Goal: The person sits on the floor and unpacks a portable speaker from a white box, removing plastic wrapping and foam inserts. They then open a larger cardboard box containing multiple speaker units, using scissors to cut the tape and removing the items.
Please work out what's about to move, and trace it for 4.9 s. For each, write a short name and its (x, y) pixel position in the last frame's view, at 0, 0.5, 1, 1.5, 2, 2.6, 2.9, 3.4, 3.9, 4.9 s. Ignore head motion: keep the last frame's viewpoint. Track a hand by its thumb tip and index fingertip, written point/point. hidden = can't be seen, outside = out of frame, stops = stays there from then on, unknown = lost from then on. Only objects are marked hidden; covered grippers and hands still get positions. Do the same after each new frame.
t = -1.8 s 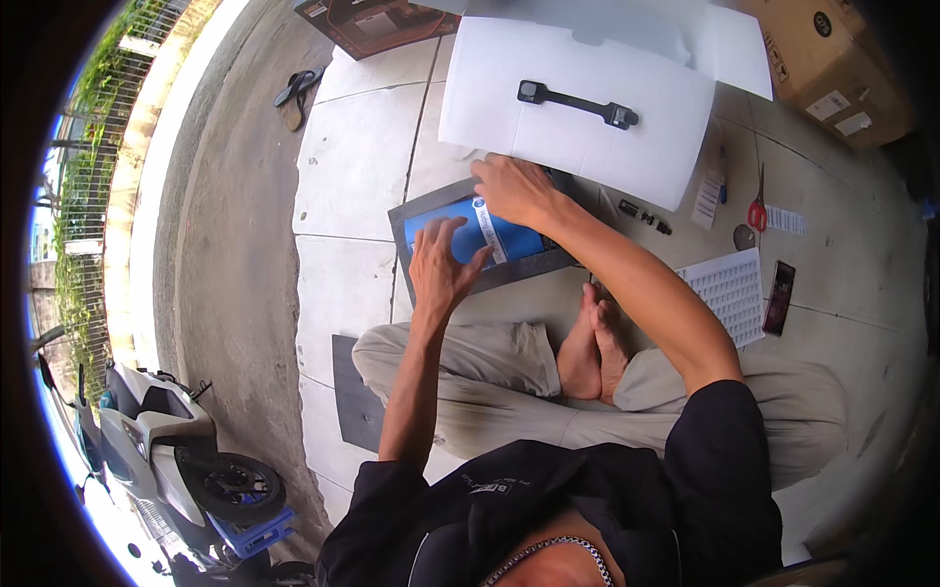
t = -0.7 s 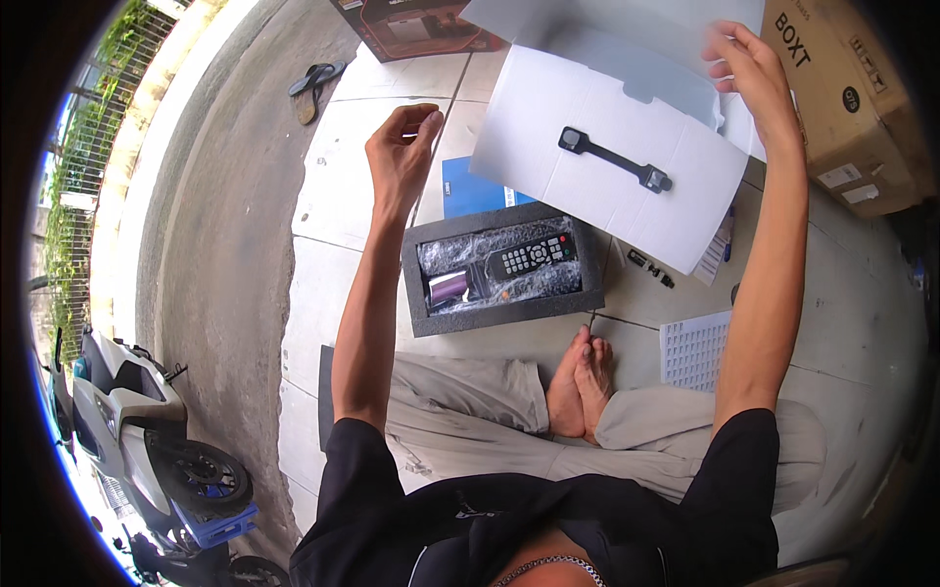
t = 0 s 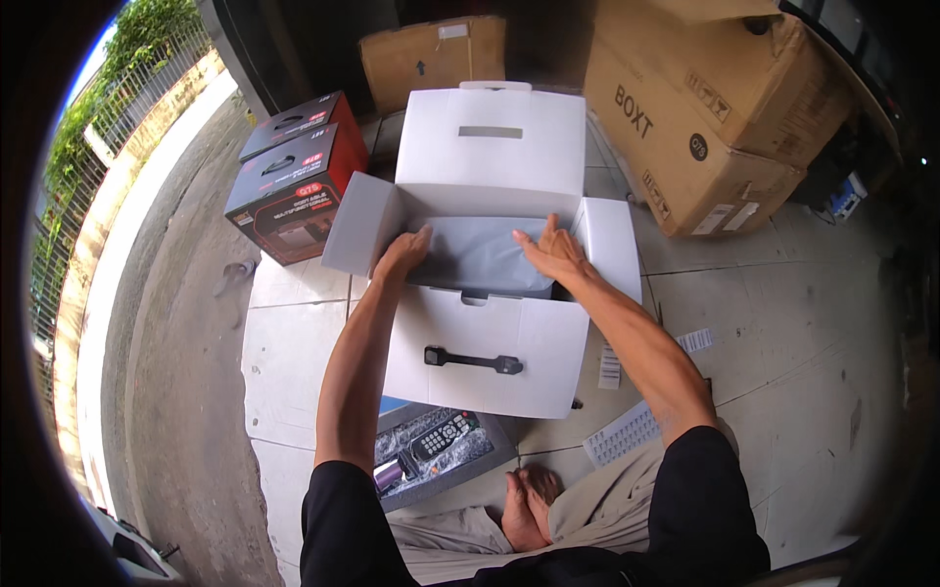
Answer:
black portable speaker: (479, 255) (462, 210) (474, 148) (262, 266) outside (341, 575) (338, 581) (338, 579) (347, 558) (342, 580)
white plastic wrapping bag: (479, 255) (469, 211) (489, 151) (223, 586) outside outside outside (351, 580) (380, 582) outside
left hand: (431, 224)/(417, 243) (410, 172)/(373, 195) (370, 25)/(311, 62) unknown
right hand: (516, 236)/(556, 217) (500, 179)/(546, 162) (572, 50)/(622, 60) (436, 377)/(373, 314) (329, 572)/(288, 537) (372, 562)/(340, 535) (311, 525)/(307, 523) (318, 526)/(313, 513) (344, 514)/(337, 508) (345, 529)/(363, 517)

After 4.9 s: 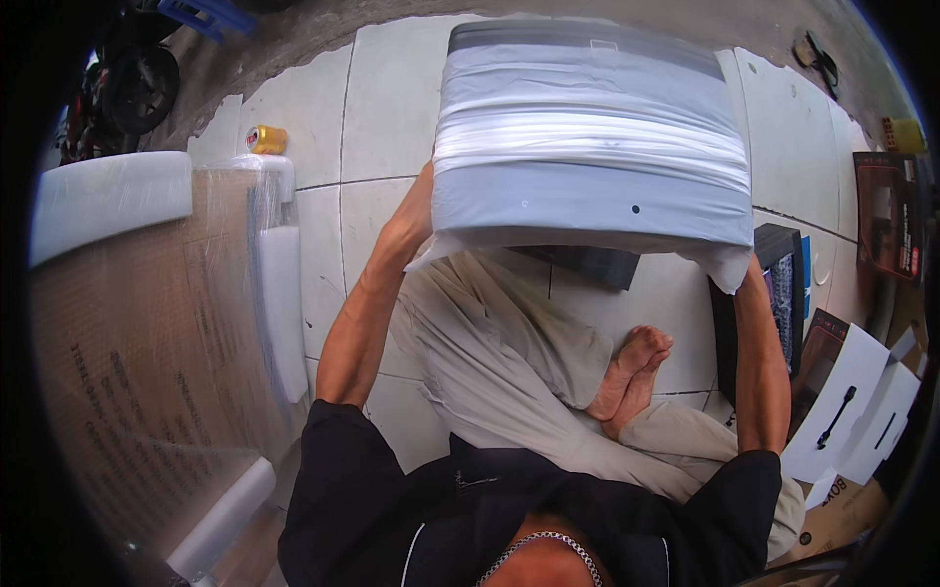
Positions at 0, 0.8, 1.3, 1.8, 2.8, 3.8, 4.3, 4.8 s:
black portable speaker: (590, 144) (558, 201) (582, 161) (582, 161) (593, 149) (573, 153) (596, 131) (615, 134)
white plastic wrapping bag: (590, 154) (560, 198) (613, 161) (783, 126) (846, 417) stops
left hand: (437, 153)/(449, 127) (446, 111)/(457, 107) (481, 61)/(466, 57) unknown
right hand: (700, 194)/(678, 200) (669, 238)/(621, 242) (735, 200)/(722, 187) unknown

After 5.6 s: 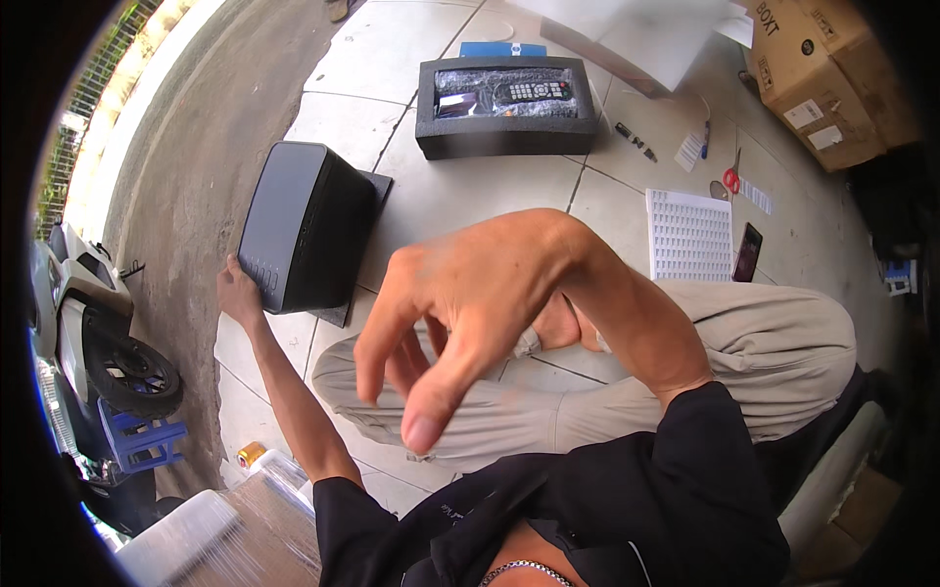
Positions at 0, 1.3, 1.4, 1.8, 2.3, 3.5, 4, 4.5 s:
black portable speaker: (305, 227) (326, 230) (326, 233) (322, 231) (332, 229) (395, 232) (359, 235) (331, 227)
bunch of USB drives: (634, 141) (576, 162) (570, 164) (530, 187) (479, 248) (490, 320) (447, 298) (397, 278)
left hand: (231, 255)/(235, 269) (268, 238)/(272, 248) (272, 236)/(273, 246) (269, 244)/(272, 251) (268, 261)/(273, 275) (323, 289)/(312, 294) (248, 270)/(230, 281) (239, 304)/(256, 290)
right hand: (428, 414)/(406, 381) (554, 143)/(565, 147) (555, 154)/(563, 151) (532, 178)/(524, 172) (468, 251)/(445, 230) (474, 330)/(468, 323) (428, 302)/(424, 297) (377, 269)/(376, 261)

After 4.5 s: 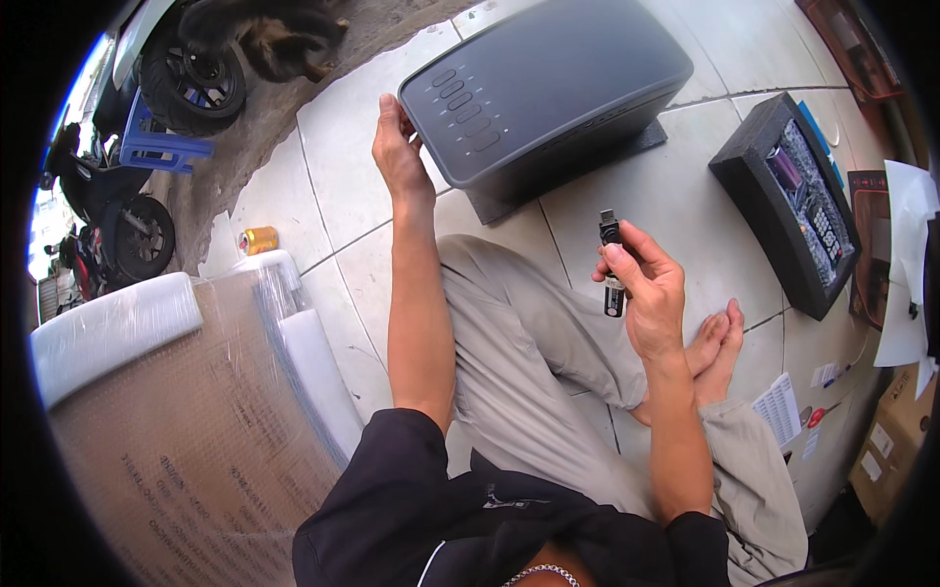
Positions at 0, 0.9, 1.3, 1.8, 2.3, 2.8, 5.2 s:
black portable speaker: (543, 100) (547, 104) (550, 101) (550, 103) (551, 100) (519, 60) (549, 25)
bunch of USB drives: (611, 264) (598, 208) (602, 201) (609, 202) (602, 195) (632, 63) hidden
left hand: (386, 98)/(418, 96) (380, 92)/(415, 123) (377, 92)/(440, 77) (414, 91)/(429, 66) (373, 101)/(423, 75) (385, 143)/(431, 125) (581, 111)/(608, 114)
right hand: (612, 245)/(606, 222) (594, 186)/(592, 169) (596, 171)/(594, 160) (595, 164)/(597, 154) (670, 129)/(635, 137) outside/(601, 10) unknown

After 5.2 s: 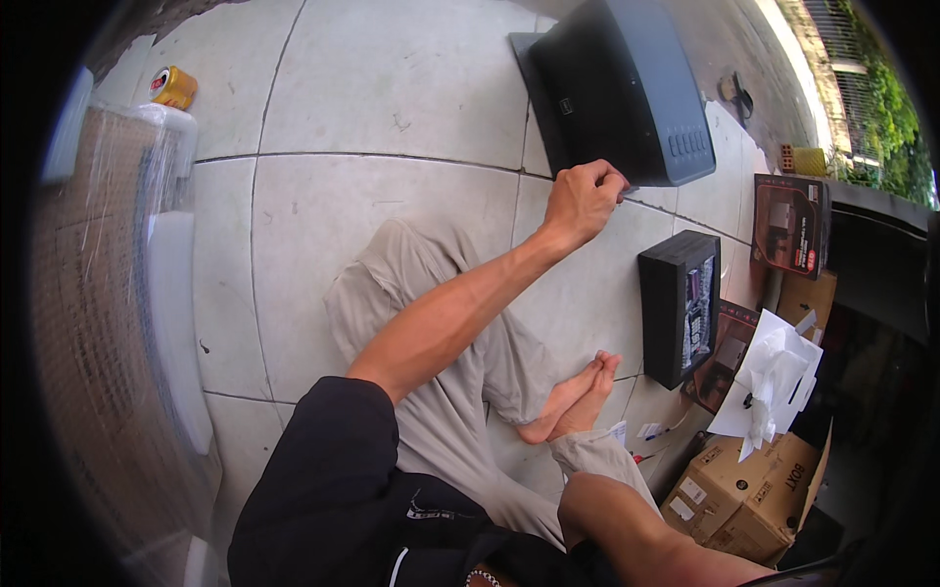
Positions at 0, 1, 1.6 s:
yellow drink can: (173, 88) (166, 49) (212, 45)
left hand: (610, 177)/(621, 189) (213, 51)/(184, 26) (217, 60)/(193, 28)

